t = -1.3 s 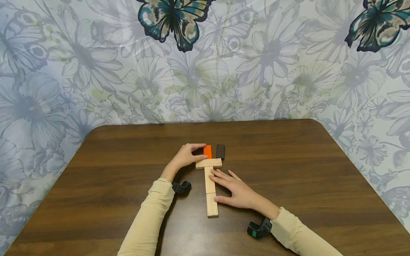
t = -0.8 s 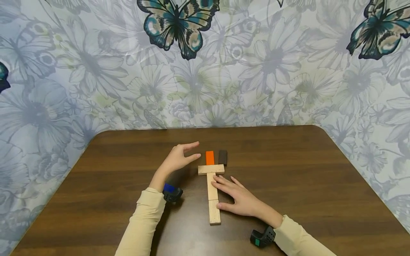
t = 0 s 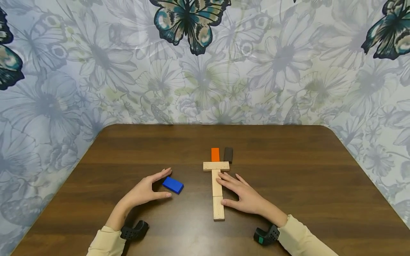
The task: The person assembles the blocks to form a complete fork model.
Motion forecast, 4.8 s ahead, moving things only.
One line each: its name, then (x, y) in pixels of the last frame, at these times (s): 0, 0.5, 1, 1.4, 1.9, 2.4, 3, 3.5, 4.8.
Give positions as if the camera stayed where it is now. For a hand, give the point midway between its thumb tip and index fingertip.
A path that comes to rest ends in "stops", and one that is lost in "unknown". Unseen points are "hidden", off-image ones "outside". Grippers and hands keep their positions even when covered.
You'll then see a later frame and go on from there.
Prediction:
blue rectangular block: (173, 185) (175, 184) (176, 183) (177, 184) (171, 180) (171, 178) (179, 166) (187, 153) (201, 155)
left hand: (167, 180) (170, 180) (174, 178) (174, 176) (168, 177) (168, 176) (174, 165) (183, 152) (196, 154)

